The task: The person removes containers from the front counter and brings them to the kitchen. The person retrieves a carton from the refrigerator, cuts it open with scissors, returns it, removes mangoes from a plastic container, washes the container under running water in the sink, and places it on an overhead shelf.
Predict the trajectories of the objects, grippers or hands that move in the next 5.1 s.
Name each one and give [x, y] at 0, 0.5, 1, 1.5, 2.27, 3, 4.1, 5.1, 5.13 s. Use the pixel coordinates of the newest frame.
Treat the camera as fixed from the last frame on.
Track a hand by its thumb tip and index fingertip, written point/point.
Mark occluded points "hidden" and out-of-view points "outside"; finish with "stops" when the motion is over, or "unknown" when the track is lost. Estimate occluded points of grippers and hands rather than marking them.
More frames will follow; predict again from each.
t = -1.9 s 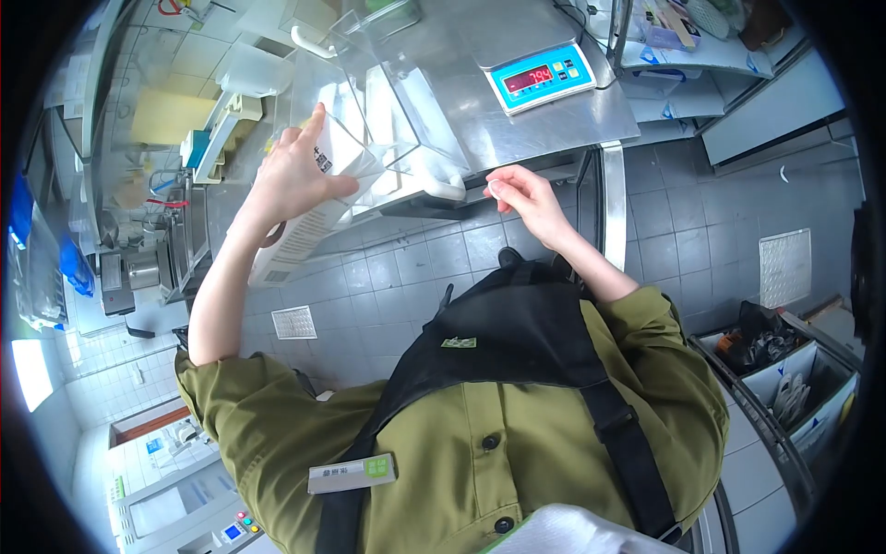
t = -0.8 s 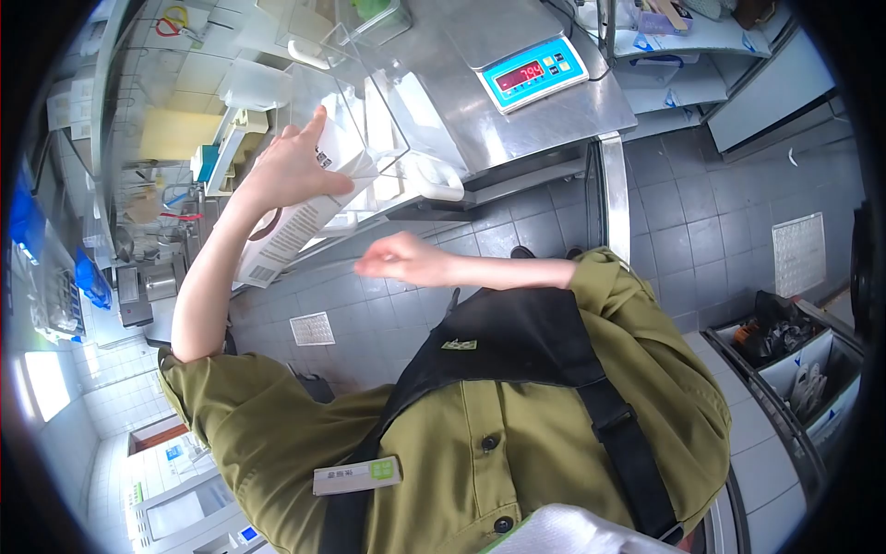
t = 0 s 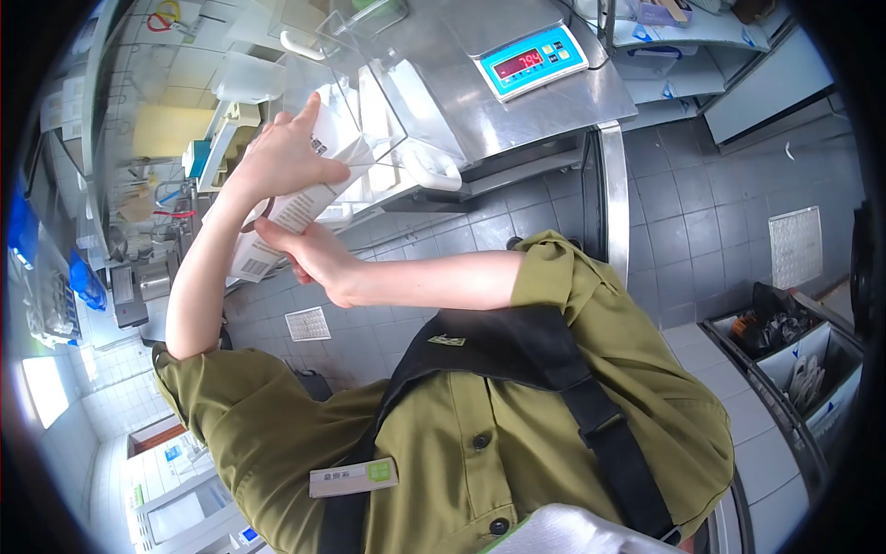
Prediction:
white carton with coconut print: [293, 194] [295, 193] [294, 193] [292, 195] [294, 198] [327, 204] [404, 308] [444, 325] [447, 323]
left hand: [334, 176]/[309, 98] [332, 177]/[308, 97] [331, 178]/[306, 98] [332, 179]/[306, 100] [334, 179]/[304, 103] [350, 186]/[289, 131] [440, 326]/[375, 294] [464, 325]/[426, 312] [465, 322]/[428, 309]
right hand: [261, 221]/[268, 246] [262, 226]/[265, 240] [263, 223]/[264, 236] [264, 222]/[266, 239] [269, 231]/[271, 243] [437, 222]/[430, 224] [428, 306]/[422, 283] [460, 314]/[465, 300] [464, 311]/[467, 298]

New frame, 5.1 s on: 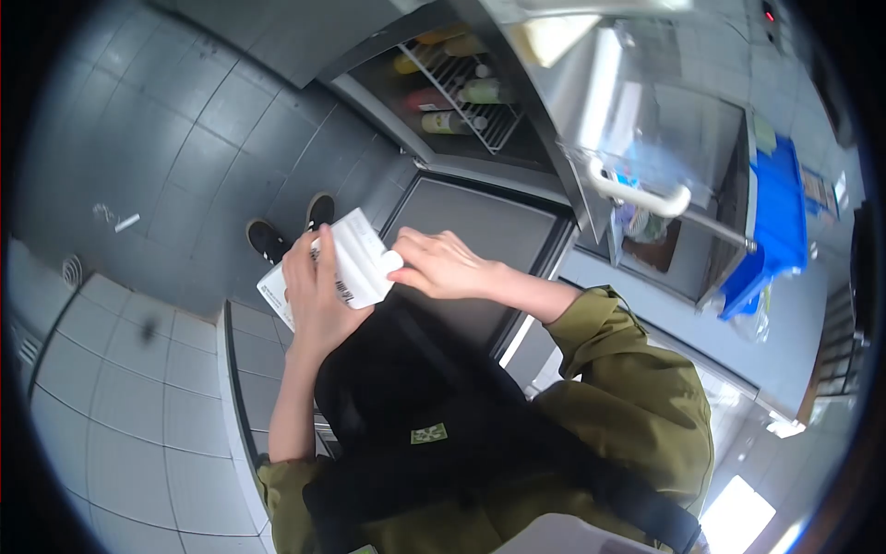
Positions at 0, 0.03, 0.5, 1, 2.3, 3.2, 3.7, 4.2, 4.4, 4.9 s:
white carton with coconut print: [330, 269] [326, 265] [346, 203] [395, 88] hidden hidden hidden hidden hidden hidden
steel refrigerator door: [478, 256] [478, 256] [478, 256] [478, 256] [451, 245] hidden hidden hidden hidden hidden
left hand: [371, 291]/[332, 228] [370, 287]/[331, 224] [382, 206]/[380, 165] [348, 240]/[332, 224] [182, 123]/[180, 112] unknown
right hand: [396, 278]/[410, 260] [394, 273]/[408, 256] [392, 198]/[398, 186] [398, 97]/[418, 86] [494, 279]/[536, 297] unknown

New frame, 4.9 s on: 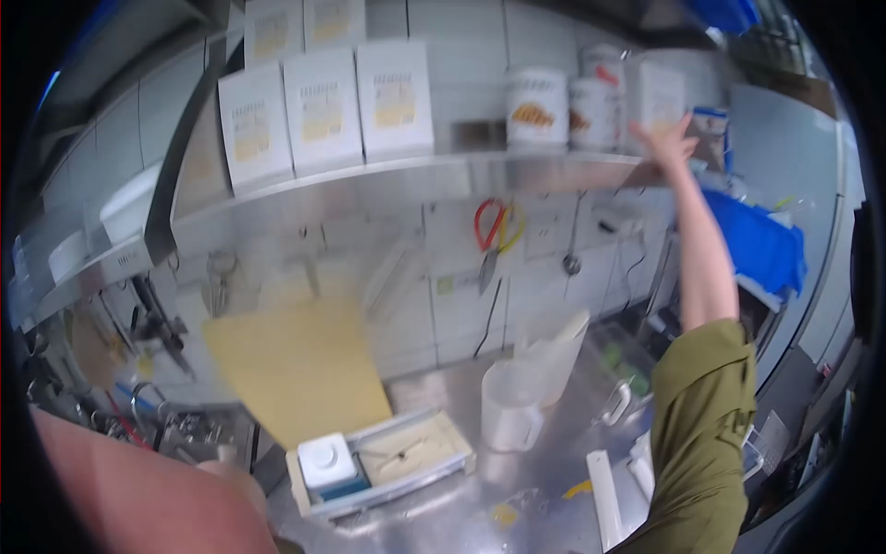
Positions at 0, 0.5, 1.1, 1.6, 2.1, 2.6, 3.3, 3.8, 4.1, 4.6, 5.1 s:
plain white carton: [658, 104] [700, 132] outside outside outside outside outside outside [142, 538] [135, 529] [186, 551]
red and yellow scissors: [496, 240] [496, 240] [496, 240] [496, 240] [496, 240] [490, 243] [430, 508] [195, 546] [151, 523] [163, 518] [342, 470]
right hand: [632, 127]/[692, 116] [679, 147]/[720, 130] outside/[487, 547] outside outside [495, 236]/[489, 224] [410, 521]/[403, 500] outside [134, 527]/[170, 540] [153, 519]/[172, 530] [358, 475]/[344, 465]

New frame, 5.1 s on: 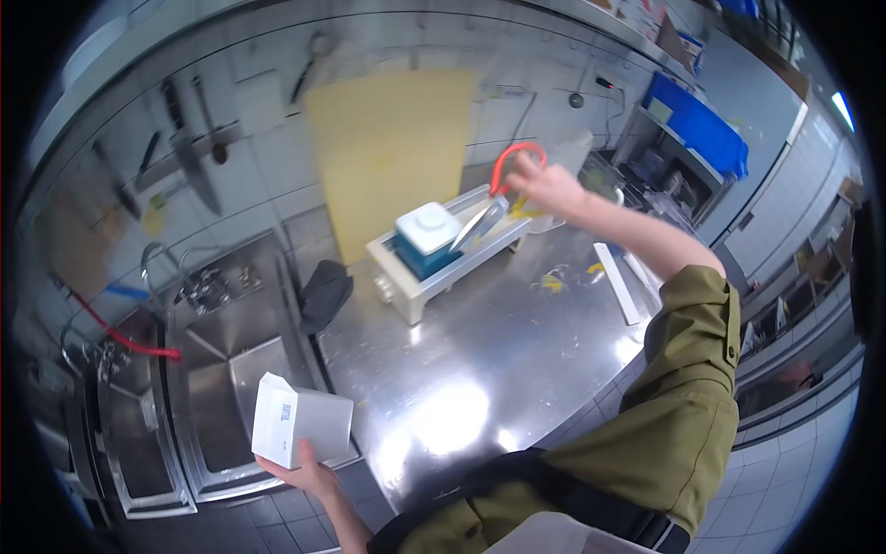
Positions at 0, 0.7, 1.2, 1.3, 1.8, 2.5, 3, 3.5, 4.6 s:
plain white carton: [300, 422] [484, 347] [570, 325] [610, 309] [680, 288] [691, 286] [703, 284] stops
red and yellow scissors: [501, 198] [534, 59] stops
left hand: [302, 440]/[258, 439] [498, 359]/[456, 365] [574, 337]/[544, 319] [618, 320]/[583, 295] [690, 291]/[672, 271] [708, 285]/[697, 261] [715, 281]/[710, 251] stops
right hand: [528, 191]/[518, 182] [546, 56]/[545, 50] [620, 296]/[607, 272] [638, 323]/[627, 294] [684, 310]/[676, 295] [690, 302]/[666, 295] [704, 296]/[675, 285] [706, 292]/[682, 280] [703, 291]/[684, 282]

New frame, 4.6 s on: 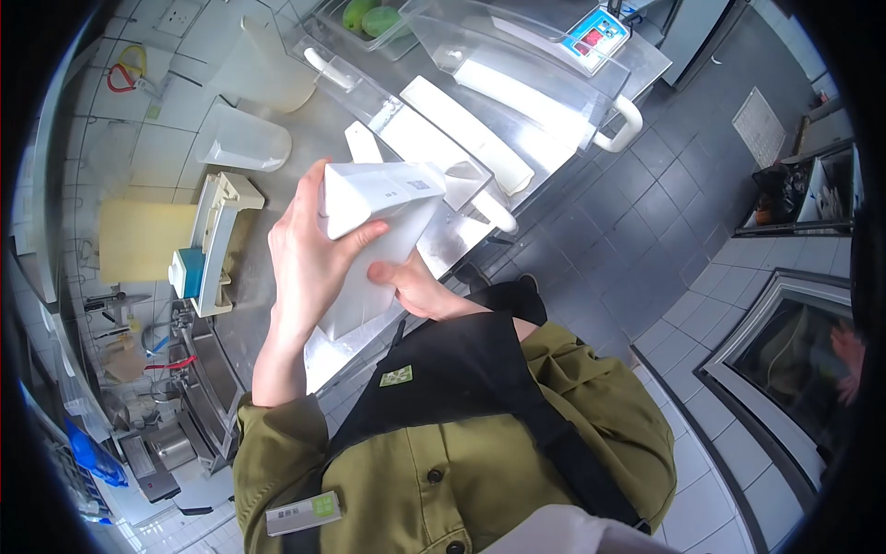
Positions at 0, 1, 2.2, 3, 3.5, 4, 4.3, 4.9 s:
plain white carton: [377, 242] [379, 243] [404, 280] [436, 342] [567, 344] [566, 245] [522, 204] [509, 192]
steel refrigerator door: hidden hidden hidden [508, 232] [613, 221] [678, 223] [685, 207] [670, 198]
left hand: [381, 225]/[329, 160] [380, 227]/[332, 177] [385, 312]/[361, 231] [420, 364]/[417, 334] [547, 355]/[541, 322] [558, 238]/[544, 225] [519, 199]/[503, 194] [510, 185]/[490, 182]
right hand: [375, 265]/[360, 227] [381, 263]/[366, 229] [419, 292]/[439, 258] [536, 203]/[510, 203] [646, 283]/[654, 280] [727, 270]/[744, 263] [759, 275]/[772, 268] [748, 266]/[760, 257]

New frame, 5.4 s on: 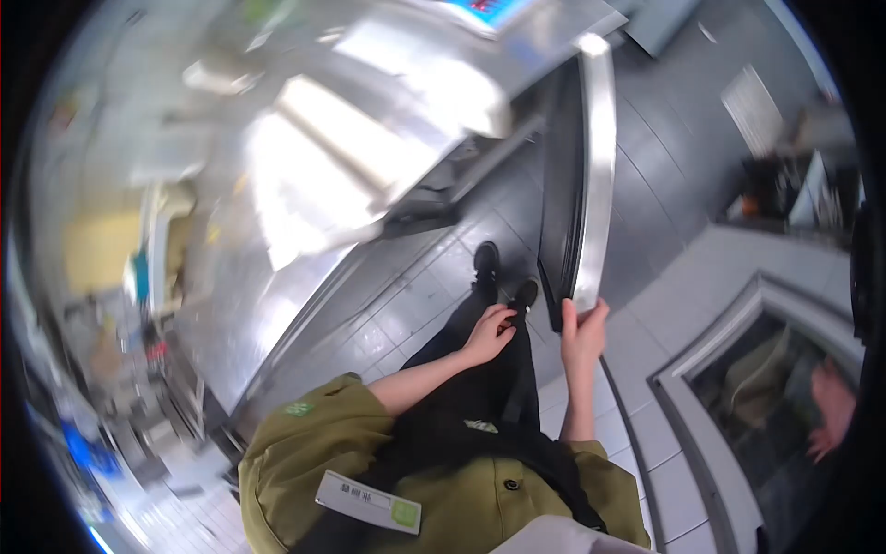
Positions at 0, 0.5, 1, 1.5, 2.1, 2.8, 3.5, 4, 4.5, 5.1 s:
long white container lid: hidden [247, 189] [184, 283] [131, 278] [160, 158] [176, 146] [234, 162] stops
long white container lid: hidden hidden hidden hidden hidden hidden [280, 116] [102, 116] [208, 22] outside
left hand: [508, 323]/[507, 308] [283, 233]/[250, 224] [192, 324]/[201, 303] [158, 326]/[171, 292] [140, 139]/[154, 124] [181, 106]/[189, 106] [163, 116]/[170, 108] [149, 24]/[174, 6] outside/[253, 7] outside/[257, 5]
right hand: [570, 302]/[597, 300] [361, 344]/[371, 322] [211, 321]/[193, 306] [132, 313]/[106, 306] [197, 197]/[176, 139] [215, 190]/[187, 142] [347, 150]/[356, 123] [208, 129]/[196, 45] [320, 49]/outside [322, 53]/outside

